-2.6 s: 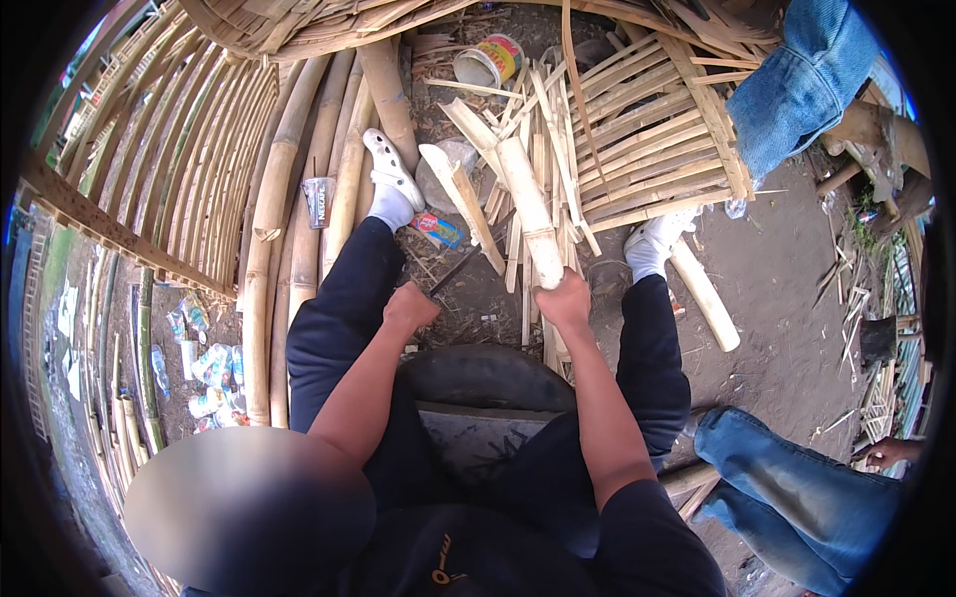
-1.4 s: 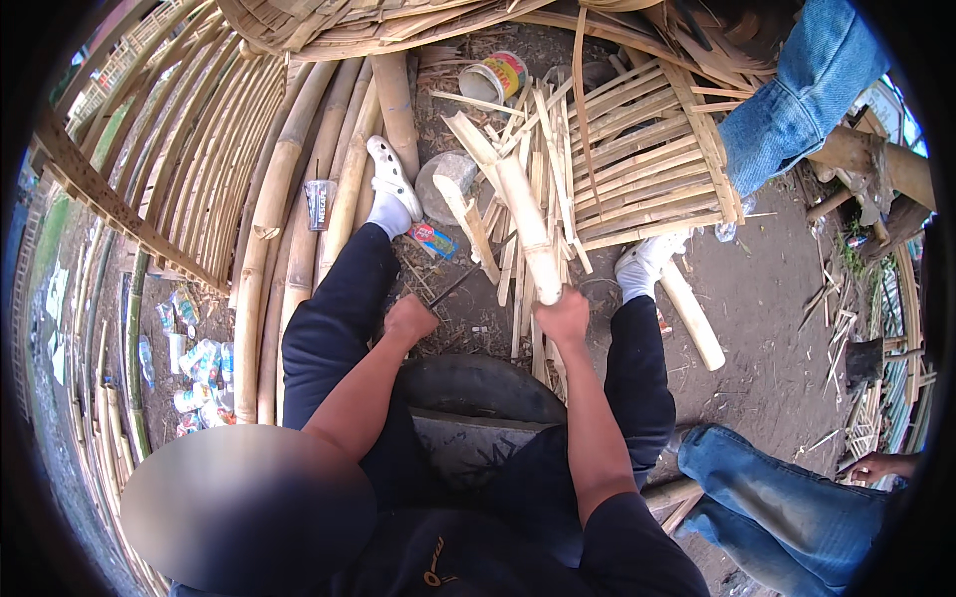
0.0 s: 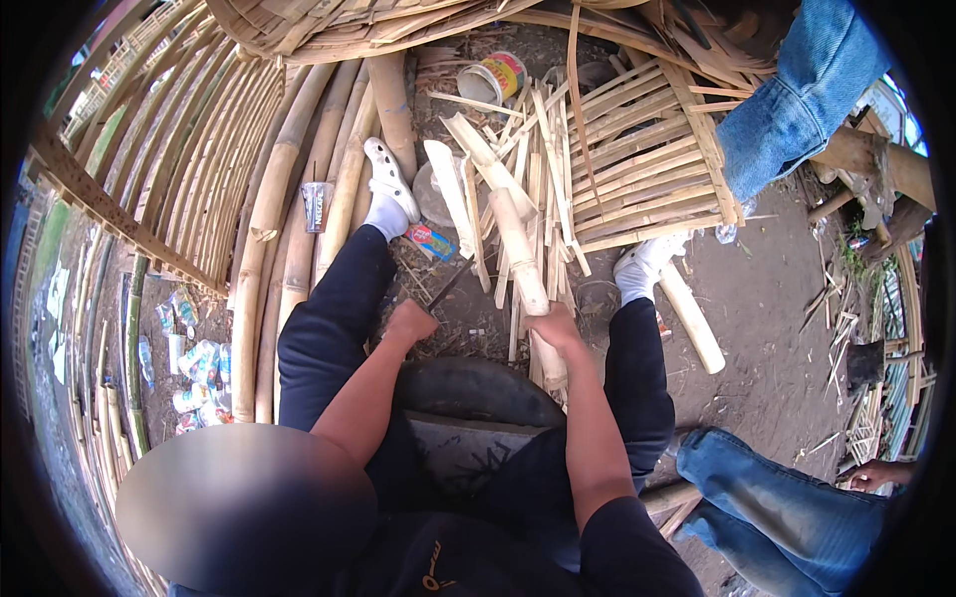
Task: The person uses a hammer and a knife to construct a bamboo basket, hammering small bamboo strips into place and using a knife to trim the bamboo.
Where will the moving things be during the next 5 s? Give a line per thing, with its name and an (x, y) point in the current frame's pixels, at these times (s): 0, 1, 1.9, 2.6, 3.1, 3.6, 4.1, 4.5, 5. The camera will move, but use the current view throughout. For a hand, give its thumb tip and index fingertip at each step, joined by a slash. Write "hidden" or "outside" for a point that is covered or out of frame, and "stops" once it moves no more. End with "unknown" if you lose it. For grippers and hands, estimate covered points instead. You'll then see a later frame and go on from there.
long steel knife: (448, 285) (450, 300) (442, 296) (447, 298) (450, 305) (448, 308) stops
thick bamboo tube mallet: (520, 257) (513, 274) (508, 277) (512, 280) (517, 289) (525, 304) (513, 293) (520, 260) (517, 275)
wide split bamboo piece: (451, 199) (451, 241) (452, 210) (465, 210) (487, 228) (492, 259) (463, 276) (425, 206) (432, 228)
left hand: (430, 326)/(423, 328) (431, 331)/(420, 329) (417, 329)/(408, 325) (426, 332)/(414, 327) (426, 332)/(416, 326) (429, 335)/(418, 328) (431, 335)/(419, 334) (412, 333)/(403, 341) (415, 341)/(409, 350)
right hand: (527, 322)/(532, 318) (530, 331)/(542, 323) (524, 333)/(537, 324) (526, 330)/(539, 322) (529, 335)/(540, 327) (539, 330)/(549, 319) (538, 333)/(547, 324) (542, 321)/(550, 312) (540, 331)/(552, 320)

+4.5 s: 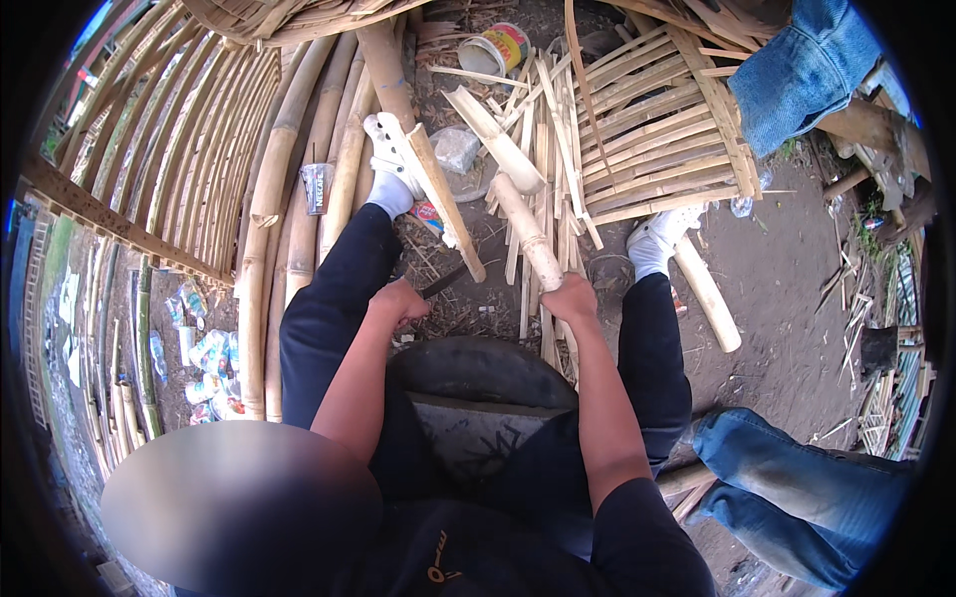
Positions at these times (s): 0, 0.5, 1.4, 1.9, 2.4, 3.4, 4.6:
thick bamboo tube mallet: (527, 234) (525, 249) (539, 247) (551, 215) (556, 215) (530, 201) (526, 215)
wide split bamboo piece: (426, 182) (435, 204) (509, 196) (507, 155) (501, 155) (471, 165) (459, 166)
left hand: (417, 313)/(408, 321) (422, 321)/(415, 330) (435, 302)/(426, 311) (434, 307)/(420, 298) (438, 311)/(423, 305) (422, 321)/(416, 310) (423, 317)/(414, 307)
right hand: (551, 297)/(560, 287) (550, 307)/(563, 296) (553, 301)/(566, 295) (559, 286)/(567, 281) (558, 285)/(566, 278) (538, 274)/(550, 263) (540, 290)/(553, 274)

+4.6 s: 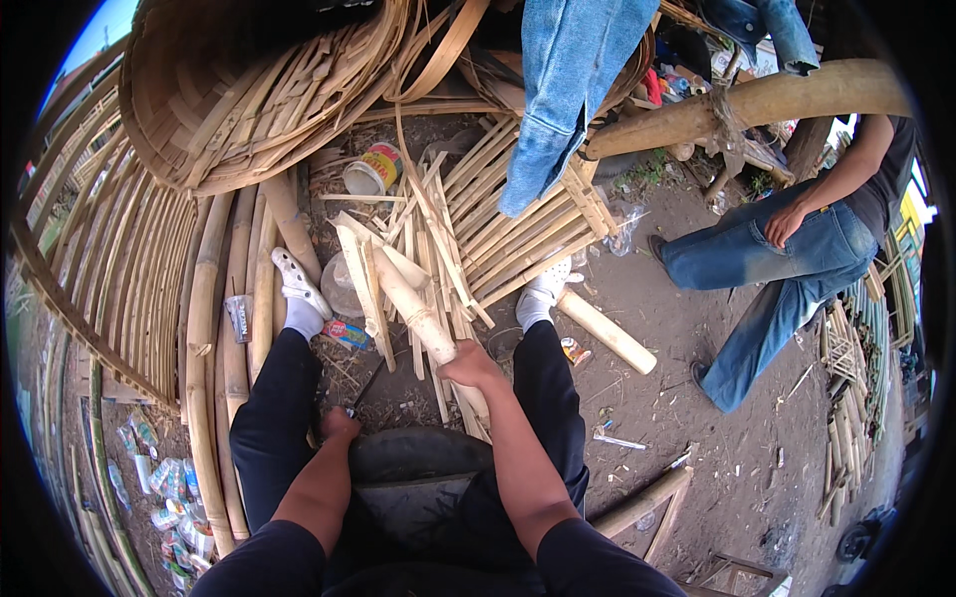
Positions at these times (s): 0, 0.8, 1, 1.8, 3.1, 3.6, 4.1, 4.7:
thick bamboo tube mallet: (417, 313) (419, 318) (414, 322) (418, 328) (421, 341) (422, 345) (421, 355) (421, 362)
right hand: (443, 373)/(453, 358) (445, 379)/(455, 361) (444, 380)/(452, 364) (448, 382)/(457, 366) (448, 388)/(461, 370) (446, 391)/(459, 375) (444, 400)/(458, 385) (440, 405)/(455, 390)

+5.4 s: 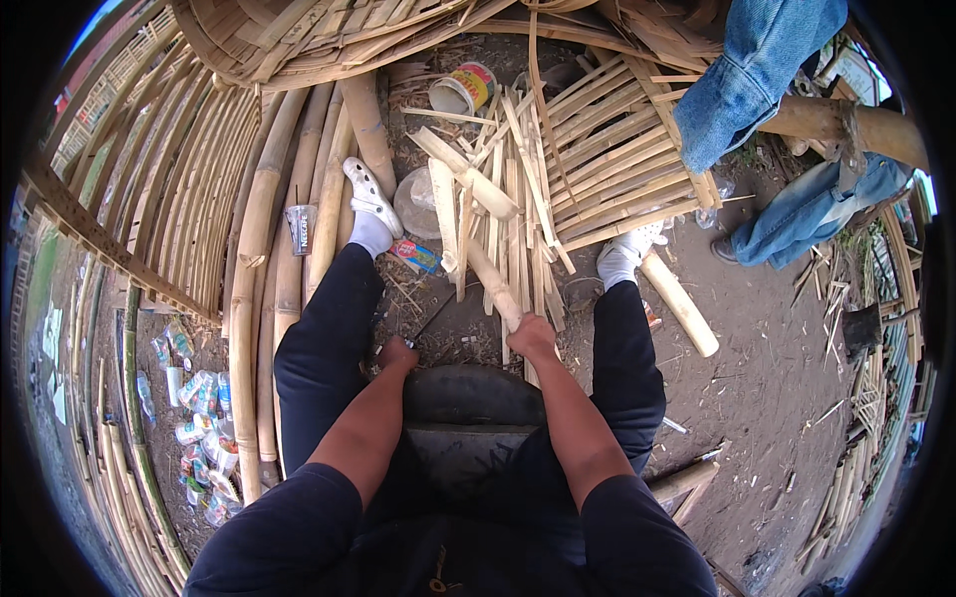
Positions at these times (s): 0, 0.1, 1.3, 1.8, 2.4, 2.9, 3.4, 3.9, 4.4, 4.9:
long steel knife: (430, 318) (432, 324) (427, 316) (435, 323) (427, 327) (422, 319) (391, 296) (420, 343) (431, 342) (433, 343)
thick bamboo tube mallet: (494, 287) (510, 305) (509, 184) (497, 285) (488, 321) (496, 334) stops
wide split bamboo piece: (445, 213) (487, 259) (392, 205) (514, 331) (513, 331) (513, 316) (539, 292) (469, 345) (455, 353) (459, 344)
thin bamboo strip: hidden (505, 286) (421, 217) (514, 387) (504, 411) stops
left hand: (413, 356)/(404, 349) (411, 358)/(402, 351) (415, 346)/(401, 341) (416, 354)/(405, 349) (409, 354)/(402, 359) (403, 349)/(391, 348) (396, 337)/(381, 351) (438, 342)/(423, 360) (446, 375)/(437, 374) (446, 381)/(429, 386)
right hand: (512, 327)/(527, 314) (515, 336)/(528, 324) (512, 270)/(527, 259) (516, 328)/(524, 319) (539, 293)/(553, 263) (491, 324)/(492, 314) (513, 301)/(516, 279) (469, 356)/(463, 321) (478, 368)/(480, 329) (504, 382)/(505, 374)

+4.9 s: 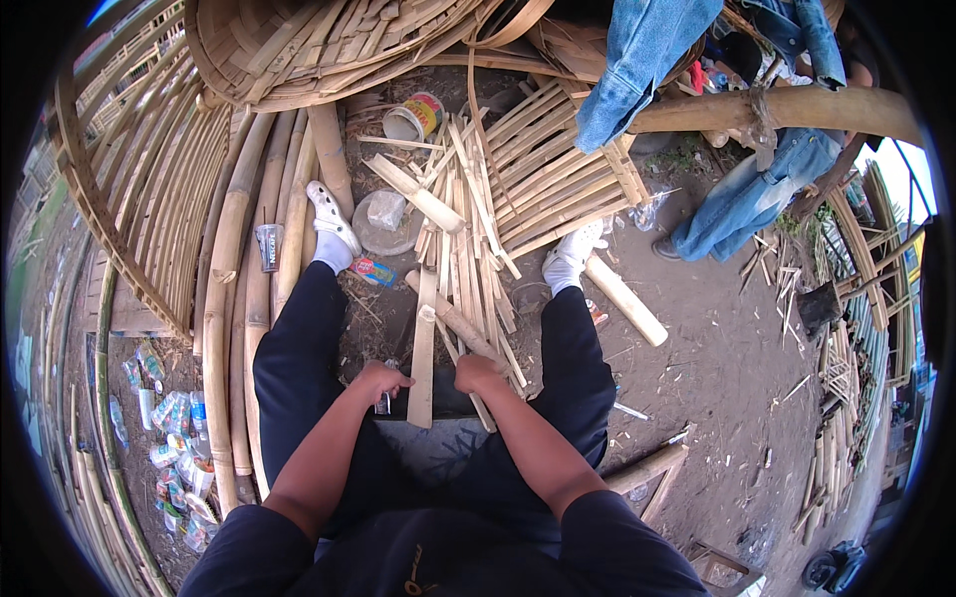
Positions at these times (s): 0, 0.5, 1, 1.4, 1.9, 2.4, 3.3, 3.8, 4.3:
wide split bamboo piece: (424, 348) (425, 349) (421, 344) (424, 346) (425, 345) (431, 339) (428, 335) (425, 315) (441, 280)
thin bamboo strip: (466, 381) (460, 374) (477, 369) (507, 363) (557, 317) (550, 223) (571, 232) stops
left hand: (414, 383)/(398, 388) (414, 384)/(404, 385) (409, 375)/(403, 374) (409, 376)/(403, 374) (412, 377)/(407, 374) (422, 368)/(415, 367) (417, 351)/(403, 350) (408, 335)/(406, 338) (398, 325)/(396, 330)
right hand: (468, 383)/(469, 376) (449, 372)/(466, 371) (467, 362)/(476, 367) (500, 361)/(501, 359) (549, 316)/(554, 300) (520, 224)/(534, 224) (432, 373)/(451, 383) (432, 336)/(443, 337) (471, 279)/(478, 283)

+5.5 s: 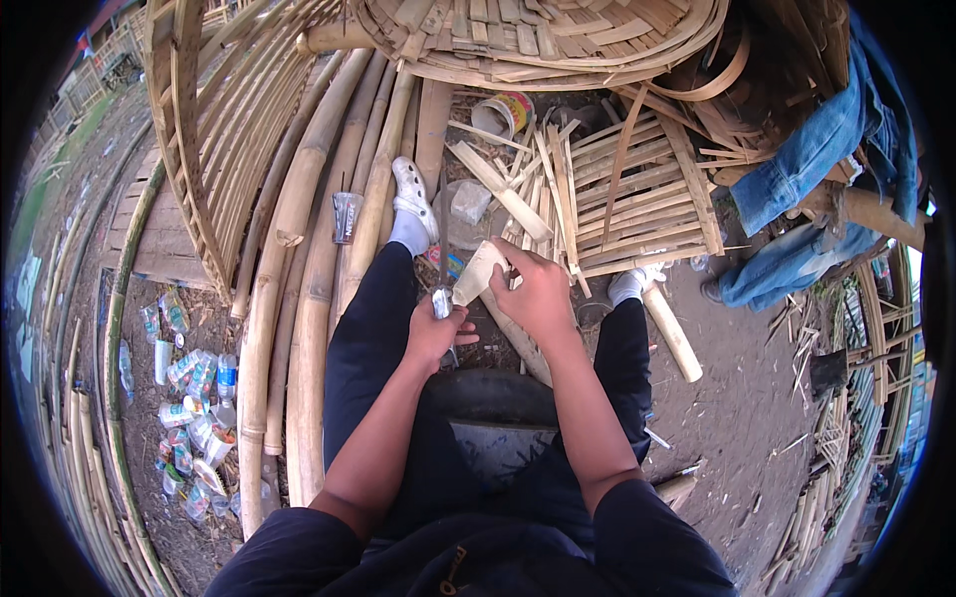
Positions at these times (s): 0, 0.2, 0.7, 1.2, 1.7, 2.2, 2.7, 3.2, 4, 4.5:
long steel knife: (444, 261) (450, 246) (481, 233) (506, 246) (504, 256) (509, 258) (516, 260) (507, 270) (497, 257) (476, 245)
thick bamboo tube mallet: (517, 336) (517, 336) (517, 336) (517, 336) (517, 336) (517, 336) (517, 336) (517, 336) (503, 329) (527, 304)
wide split bamboo piece: (476, 275) (485, 264) (481, 260) (479, 264) (500, 270) (502, 274) (503, 275) (516, 275) (514, 263) (504, 271)
left hand: (464, 310)/(458, 302) (464, 301)/(457, 299) (453, 325)/(453, 342) (465, 331)/(458, 356) (469, 338)/(466, 359) (468, 340)/(461, 363) (472, 340)/(471, 364) (469, 337)/(474, 360) (470, 360)/(460, 355) (431, 333)/(401, 341)
right hand: (504, 261)/(506, 245) (505, 255)/(516, 258) (500, 245)/(510, 251) (502, 250)/(511, 255) (513, 257)/(523, 263) (516, 260)/(527, 265) (516, 264)/(528, 265) (534, 343)/(544, 340) (522, 374)/(533, 361) (527, 348)/(540, 343)

